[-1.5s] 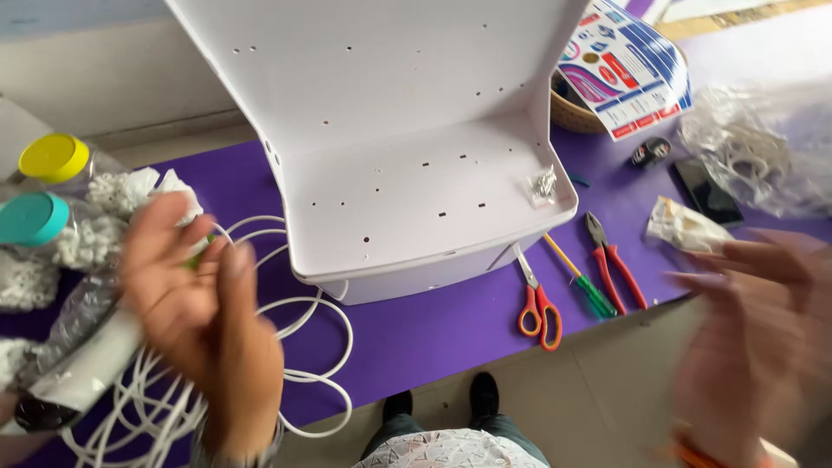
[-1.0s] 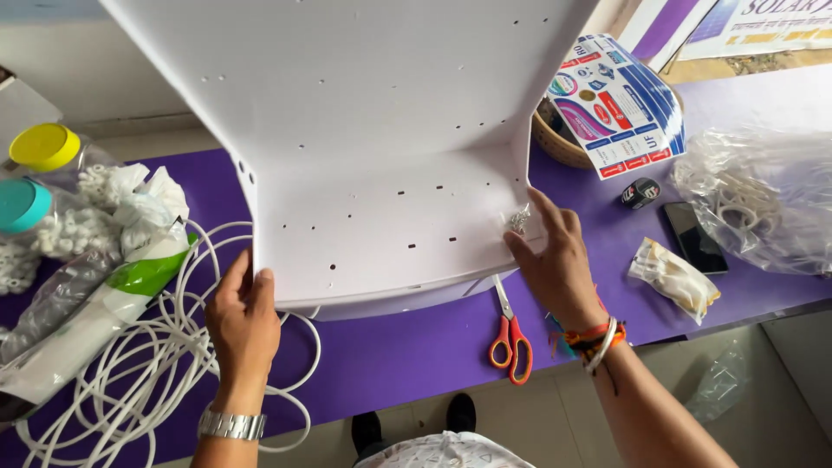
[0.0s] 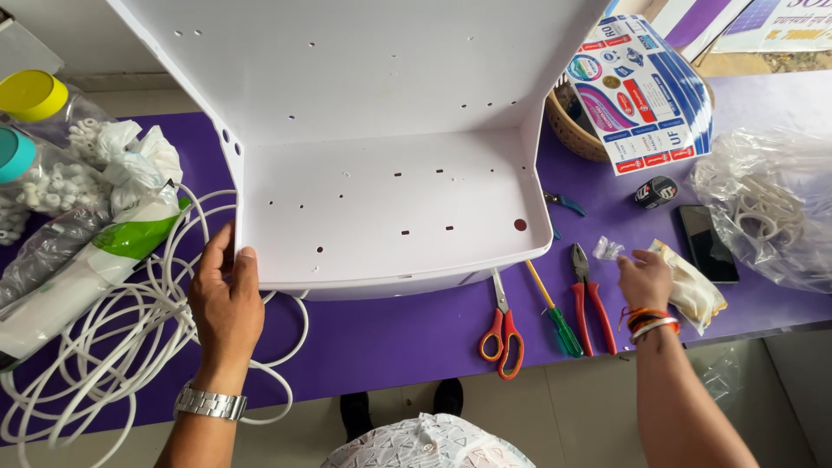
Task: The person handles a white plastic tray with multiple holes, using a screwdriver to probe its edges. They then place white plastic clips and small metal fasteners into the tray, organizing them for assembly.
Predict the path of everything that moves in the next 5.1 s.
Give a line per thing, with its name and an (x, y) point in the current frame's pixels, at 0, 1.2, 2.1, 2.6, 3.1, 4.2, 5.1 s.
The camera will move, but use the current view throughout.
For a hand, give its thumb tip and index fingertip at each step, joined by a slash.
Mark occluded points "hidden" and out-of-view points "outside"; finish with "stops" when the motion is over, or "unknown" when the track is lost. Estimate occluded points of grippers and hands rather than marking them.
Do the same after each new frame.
white plastic L-shaped tray with holes: (383, 137) (401, 130) (449, 156) (369, 148) (463, 147) (418, 179) (418, 179)
white plastic tank: (390, 289) (402, 278) (437, 304) (352, 242) (391, 230) (405, 276) (405, 276)
yellow screwdriver with green handle: (550, 306) (527, 248) (540, 146) (565, 211) (587, 270) outside (497, 445)
left hand: (248, 253)/(240, 226) (285, 169)/(240, 125) (389, 329)/(318, 246) (402, 342)/(367, 263) (404, 350)/(379, 264) (465, 326)/(466, 298) (458, 323)/(448, 299)
right hand: (619, 257)/(622, 257) (529, 254)/(511, 246) (554, 156)/(551, 181) unknown

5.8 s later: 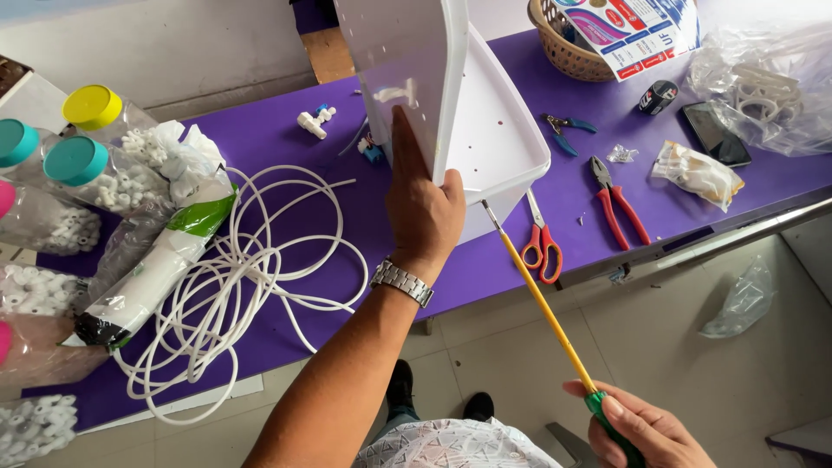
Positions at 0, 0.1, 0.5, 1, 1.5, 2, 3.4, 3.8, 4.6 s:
yellow screwdriver with green handle: (559, 331) (556, 329) (555, 334) (547, 331) (551, 329) (540, 340) (548, 345) (556, 339) (539, 354)
right hand: (622, 388)/(581, 390) (598, 399)/(574, 391) (629, 398)/(568, 386) (570, 404)/(556, 404) (576, 399)/(564, 424) (593, 398)/(541, 425) (591, 405)/(555, 445) (588, 413)/(608, 415) (573, 415)/(550, 428)

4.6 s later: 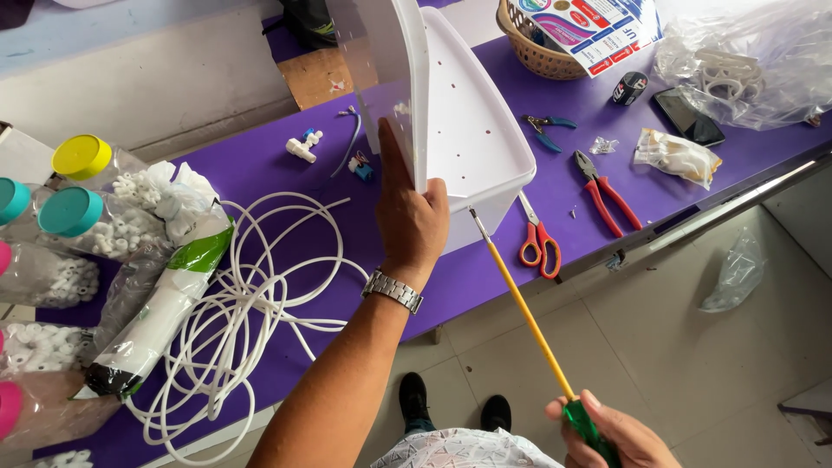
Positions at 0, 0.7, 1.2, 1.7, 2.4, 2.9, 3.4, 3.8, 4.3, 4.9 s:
white plastic L-shaped tray with holes: (435, 117) (432, 117) (429, 119) (433, 123) (415, 111) stops
white plastic tank: (468, 227) (468, 227) (469, 229) (472, 232) (443, 245) stops
yellow screwdriver with green handle: (542, 342) (552, 334) (559, 339) (549, 349) (565, 354) (559, 364) (667, 374) (713, 285) (724, 201) (724, 271)
small metal screw: (472, 211) (473, 212) (472, 214) (477, 219) (483, 222) (474, 221) (531, 278) hidden hidden hidden
left hand: (423, 174)/(384, 121) (422, 176)/(380, 123) (423, 178)/(379, 126) (425, 177)/(380, 124) (447, 211)/(390, 173) (471, 212)/(474, 222) (532, 276)/(531, 281) (579, 225)/(574, 228) (571, 223)/(565, 223) (617, 191)/(613, 189)
right hand: (581, 396)/(561, 413) (623, 403)/(586, 381) (575, 414)/(594, 399) (587, 420)/(568, 422) (601, 442)/(607, 410) (603, 435)/(621, 421) (666, 443)/(675, 432) (732, 354)/(736, 347) (762, 253)/(761, 247) (753, 313)/(755, 304)

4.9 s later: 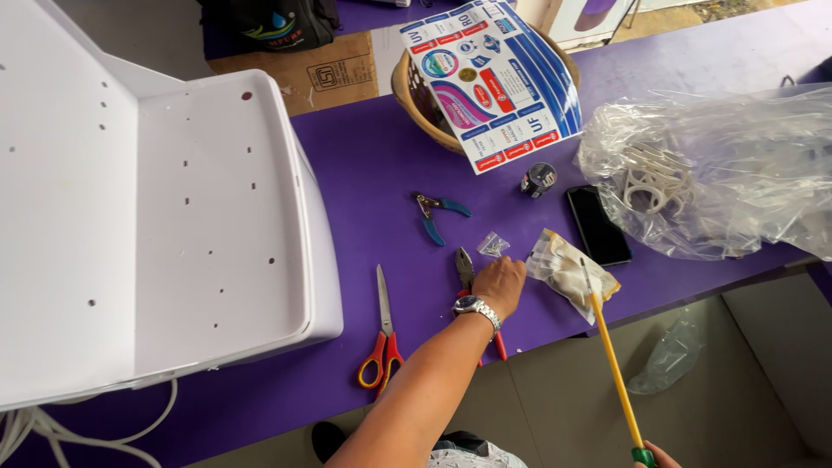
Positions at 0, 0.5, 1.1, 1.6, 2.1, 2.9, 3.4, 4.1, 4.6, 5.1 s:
white plastic L-shaped tray with holes: (137, 227) (137, 227) (137, 227) (164, 191) (215, 154) (210, 174) (237, 207) (197, 220) (214, 226) (209, 225)
white plastic tank: (318, 279) (318, 279) (318, 279) (314, 297) (308, 315) (326, 319) hidden hidden hidden hidden
yellow screwdriver with green handle: (619, 383) (575, 306) (516, 261) (460, 245) stops
left hand: (515, 278)/(514, 274) (492, 306)/(485, 297) (189, 358)/(116, 362) (46, 284)/(62, 322) (12, 216)/(52, 197) outside/(22, 258) outside/(27, 290) (75, 272)/(149, 259) (196, 287)/(179, 278) (195, 291)/(182, 282)
right hand: (634, 438)/(642, 426) (592, 352)/(602, 335) (511, 290)/(529, 265) (383, 247)/(407, 217) (345, 132)/(344, 118) (323, 106)/(327, 91) (370, 143)/(377, 146) outside outside outside

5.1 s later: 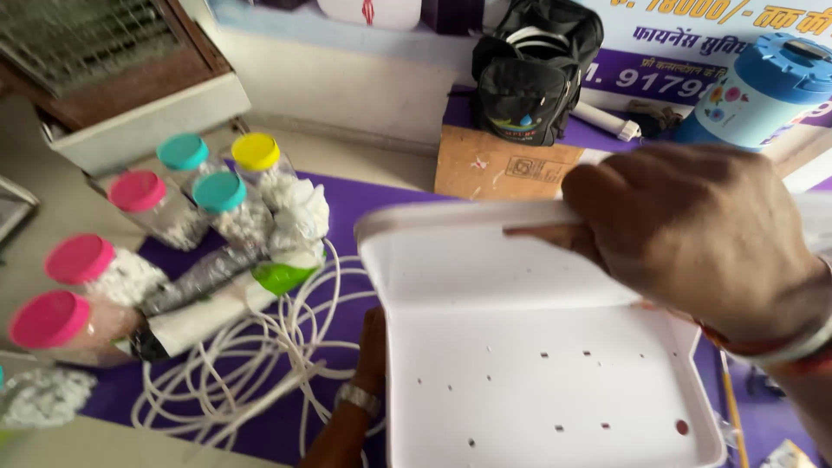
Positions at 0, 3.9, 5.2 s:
white plastic L-shaped tray with holes: (533, 312) (602, 272) (454, 242)
left hand: (418, 334)/(404, 318) outside/(674, 456) (455, 174)/(489, 113)

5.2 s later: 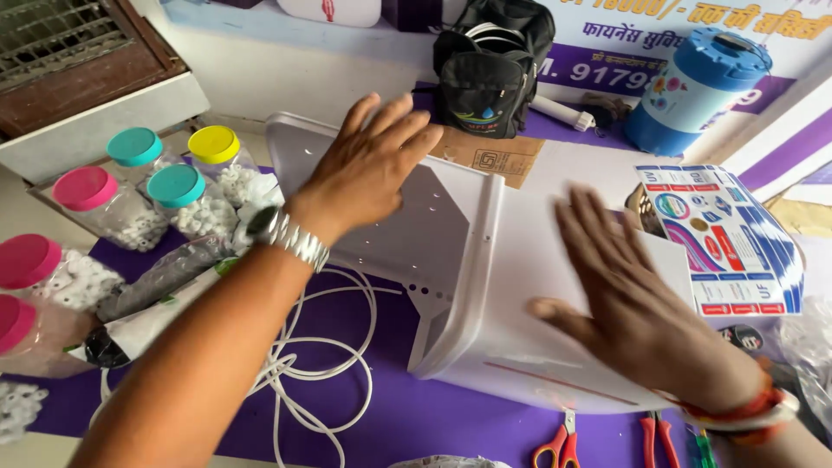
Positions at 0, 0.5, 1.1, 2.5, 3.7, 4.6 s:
white plastic L-shaped tray with holes: (403, 234) (414, 234) (411, 231) (409, 212) (413, 344) (374, 287)
white plastic tank: (578, 299) (599, 275) (591, 272) (618, 299) (601, 327) (617, 328)
left hand: (401, 166)/(428, 103) (421, 180)/(396, 151) (413, 196)/(415, 161) (496, 225)/(457, 231) (508, 196)/(489, 212) (501, 246)/(469, 249)
right hand: (542, 313)/(564, 207) (587, 249)/(602, 181) (693, 287)/(688, 226) (640, 334)/(618, 324) (643, 419)/(623, 418) (606, 408)/(593, 415)

